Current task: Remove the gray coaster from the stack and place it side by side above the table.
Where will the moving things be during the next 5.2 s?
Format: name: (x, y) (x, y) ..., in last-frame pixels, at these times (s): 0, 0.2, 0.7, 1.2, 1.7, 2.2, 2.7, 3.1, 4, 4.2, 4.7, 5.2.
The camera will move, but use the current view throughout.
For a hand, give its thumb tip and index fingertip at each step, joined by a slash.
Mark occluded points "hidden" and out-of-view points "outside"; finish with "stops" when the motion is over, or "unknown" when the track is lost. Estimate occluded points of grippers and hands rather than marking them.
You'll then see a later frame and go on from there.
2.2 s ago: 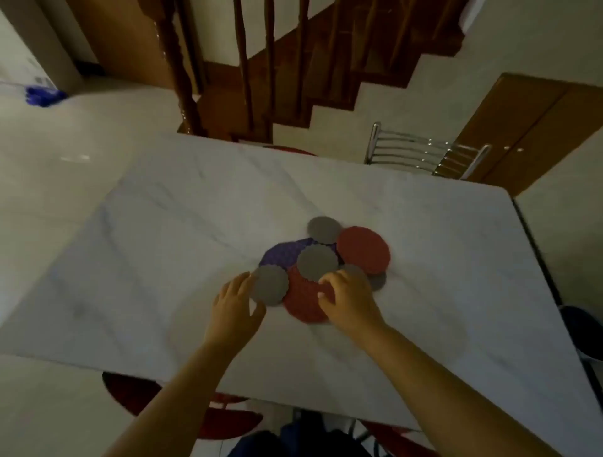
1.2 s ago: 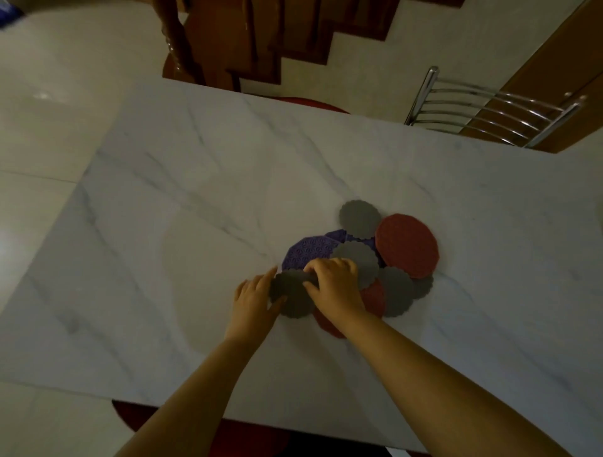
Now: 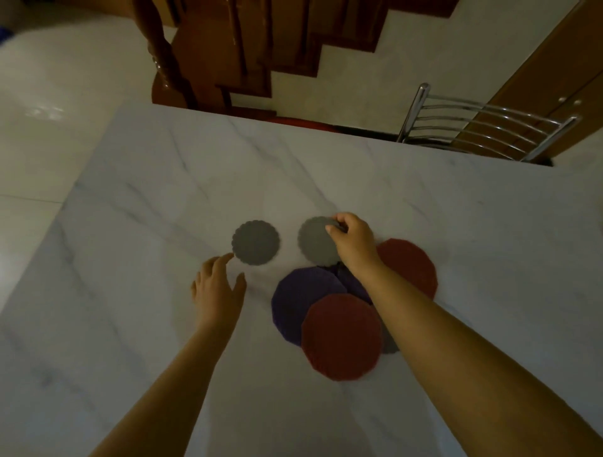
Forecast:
gray scalloped coaster: (321, 240) (310, 212) stops
red patterned coaster: (342, 336) (342, 336) (342, 336) (342, 336) (348, 335) (325, 328) (262, 334) (252, 329) (313, 323) (320, 326) hidden hidden
purple patterned coaster: (307, 303) (307, 303) (307, 303) (307, 303) (307, 303) (307, 303) (307, 303) (319, 313) (323, 323) (324, 328) (320, 327) (318, 325)
left hand: (242, 274)/(228, 254) (240, 300)/(227, 280) (302, 307)/(300, 278) (330, 359)/(311, 303) (316, 344)/(300, 311) (284, 341)/(290, 333) (225, 354)/(232, 345) (215, 351)/(222, 339) (276, 338)/(287, 320) (282, 337)/(291, 321) (281, 341)/(288, 325) (279, 342)/(286, 324)
right hand: (328, 224)/(329, 221) (315, 195)/(318, 190) (344, 260)/(350, 237) (348, 341)/(368, 299) (372, 320)/(376, 310) (356, 312)/(355, 300) (312, 306)/(327, 260) (325, 297)/(330, 281) (349, 310)/(345, 291) (349, 318)/(346, 296) (401, 329)/(423, 304) (389, 285)/(439, 258)

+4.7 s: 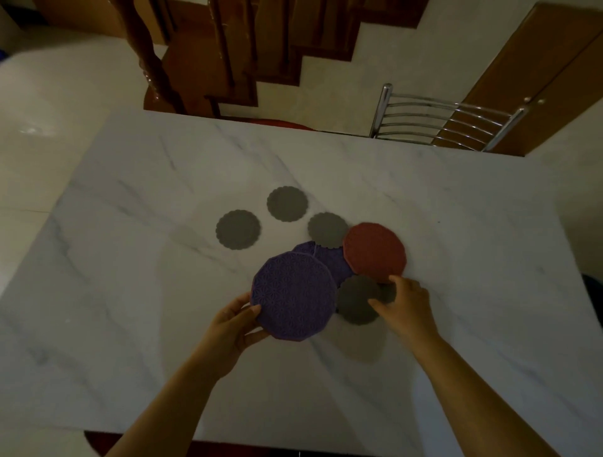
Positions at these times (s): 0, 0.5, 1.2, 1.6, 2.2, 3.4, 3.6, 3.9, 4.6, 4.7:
gray scalloped coaster: (359, 300) (359, 300) (359, 300) (359, 300) (359, 300) (350, 210) (348, 200) stops
gray scalloped coaster: (328, 230) (328, 230) (328, 230) (328, 230) (328, 230) (328, 230) (328, 230) (328, 230) (351, 216) (373, 214)
red patterned coaster: (374, 253) (373, 251) (391, 242) (327, 275) (306, 298) (267, 286) (270, 273) (281, 265) (285, 264) (287, 263)
left hand: (258, 311)/(265, 296) (257, 311)/(263, 296) (256, 307)/(261, 292) (264, 302)/(271, 288) (264, 305)/(276, 294) (232, 305)/(239, 289) (236, 293)/(243, 278) (248, 282)/(254, 266) (256, 281)/(261, 266) (257, 280)/(261, 265)
right hand: (370, 298)/(390, 276) (360, 261)/(405, 236) (411, 231)/(410, 226) (350, 258)/(345, 250) (329, 282)/(326, 266) (366, 204)/(364, 204) (359, 195)/(359, 195) (350, 211)/(366, 203) (367, 209)/(369, 200) (389, 207)/(392, 199)

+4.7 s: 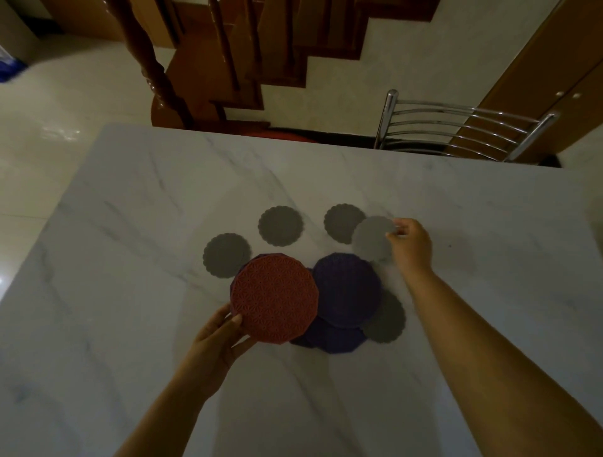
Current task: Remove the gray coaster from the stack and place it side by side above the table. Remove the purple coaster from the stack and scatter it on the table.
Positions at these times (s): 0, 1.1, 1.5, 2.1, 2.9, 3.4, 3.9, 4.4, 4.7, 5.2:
gray scalloped coaster: (375, 238) (400, 246) stops
gray scalloped coaster: (383, 317) (383, 317) (383, 317) (383, 317) (383, 317) (381, 317) (417, 318) (412, 330) stops
red patterned coaster: (274, 299) (267, 316) (271, 326) (290, 355) hidden hidden hidden hidden hidden hidden
purple patterned coaster: (346, 290) (341, 293) (367, 287) (295, 360) (284, 365) (280, 347) (272, 341) (264, 347) stops
left hand: (239, 320)/(246, 302) (229, 340)/(238, 319) (230, 346)/(240, 323) (243, 365)/(260, 342) (244, 369)/(256, 347) (242, 362)/(251, 338) (233, 358)/(243, 332) (227, 363)/(236, 338) stops
right hand: (392, 233)/(396, 222) (350, 283)/(374, 258) (409, 271)/(411, 256) (330, 329)/(331, 312) (329, 333)/(331, 314) (375, 322)/(389, 281) (432, 300)/(442, 285) (327, 330)/(369, 287) (328, 328)/(371, 281) (391, 292)/(396, 269)

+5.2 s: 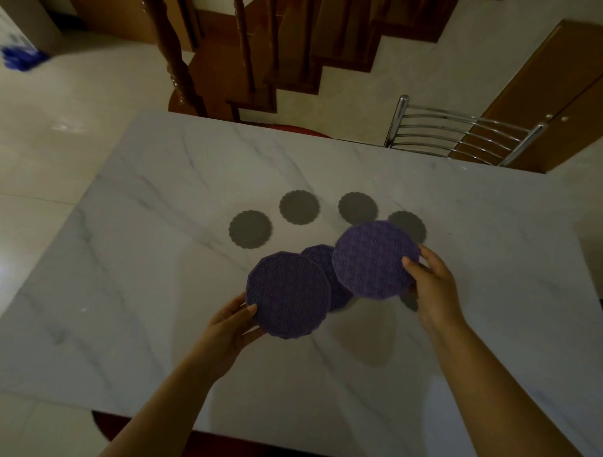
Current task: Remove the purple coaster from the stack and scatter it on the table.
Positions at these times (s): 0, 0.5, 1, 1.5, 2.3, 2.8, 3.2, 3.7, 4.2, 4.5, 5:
purple patterned coaster: (288, 295) (309, 298) hidden hidden hidden hidden hidden hidden hidden hidden hidden
purple patterned coaster: (376, 260) (319, 291) (317, 300) (296, 292) (264, 289) (269, 288) (284, 289) hidden hidden hidden hidden
purple patterned coaster: (325, 274) (325, 274) (325, 274) (325, 274) (319, 273) (308, 267) (295, 288) (299, 303) (368, 339) (455, 376) outside
left hand: (253, 311)/(262, 293) (272, 305)/(282, 289) (276, 306)/(286, 293) (262, 311)/(268, 291) (235, 314)/(243, 294) (249, 309)/(257, 288) (257, 305)/(268, 285) (270, 314)/(279, 294) (322, 329)/(329, 308) (385, 351)/(388, 325) (543, 431)/(541, 400)
right hand: (402, 257)/(407, 239) (344, 280)/(345, 258) (339, 294)/(349, 268) (341, 274)/(347, 258) (330, 281)/(350, 251) (345, 257)/(339, 241) (329, 279)/(327, 261) (331, 288)/(339, 263) (395, 322)/(394, 302) (463, 346)/(460, 324) outside

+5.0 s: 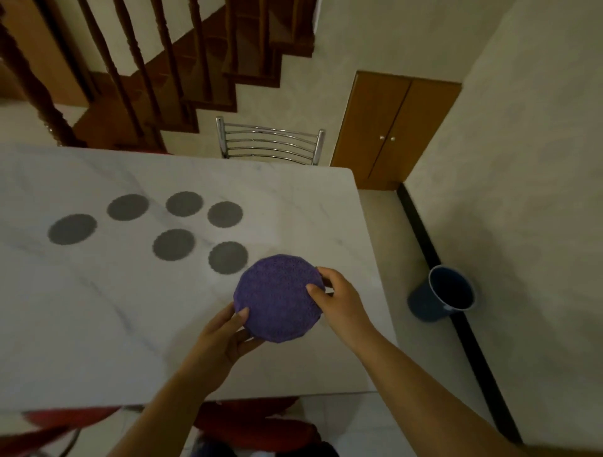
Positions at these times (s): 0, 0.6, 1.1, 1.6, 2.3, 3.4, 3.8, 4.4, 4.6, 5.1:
red patterned coaster: hidden hidden hidden hidden hidden (163, 332) (160, 337) (164, 322) (166, 322) (161, 319)
purple patterned coaster: hidden (292, 308) (265, 287) (277, 266) (279, 269) (182, 331) (190, 331) (184, 316) (185, 316) (188, 311)
purple patterned coaster: (279, 298) (303, 301) (362, 242) (342, 230) stops
left hand: (246, 312)/(255, 295) (257, 313)/(270, 301) (244, 298)/(250, 285) (261, 273)/(267, 258) (264, 277)/(266, 264) (117, 350)/(138, 329) (124, 356)/(138, 334) (129, 336)/(142, 313) (131, 331)/(147, 311) (133, 330)/(150, 309)
right hand: (308, 284)/(310, 268) (336, 289)/(338, 286) (380, 236)/(381, 233) (358, 231)/(358, 231) (348, 239)/(348, 226) (207, 330)/(211, 323) (214, 327)/(219, 324) (207, 314)/(215, 290) (208, 312)/(214, 292) (217, 303)/(219, 294)

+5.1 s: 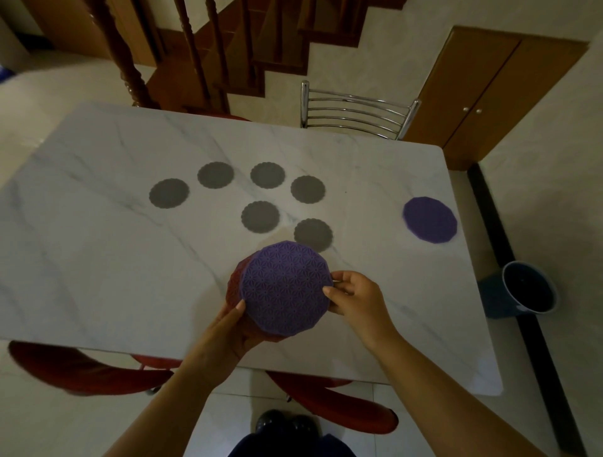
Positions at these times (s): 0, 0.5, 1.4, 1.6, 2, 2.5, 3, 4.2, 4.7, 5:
red patterned coaster: (268, 295) (267, 299) (241, 312) (241, 315) (178, 302) (48, 284) outside outside outside outside
purple patterned coaster: hidden (279, 296) (251, 305) (252, 306) (194, 294) (105, 277) (129, 285) (132, 290) stops
purple patterned coaster: (286, 288) (290, 288) (345, 317) (345, 317) (353, 313) stops
left hand: (245, 302)/(255, 283) (242, 307)/(251, 288) (216, 320)/(223, 299) (213, 324)/(222, 303) (148, 316)/(161, 293) (11, 291)/(44, 276) outside outside outside outside
right hand: (325, 287)/(326, 278) (330, 284)/(332, 278) (378, 324)/(382, 319) (371, 301)/(370, 301) (229, 278)/(223, 277) (125, 275)/(130, 275) (145, 289)/(140, 293) outside outside outside

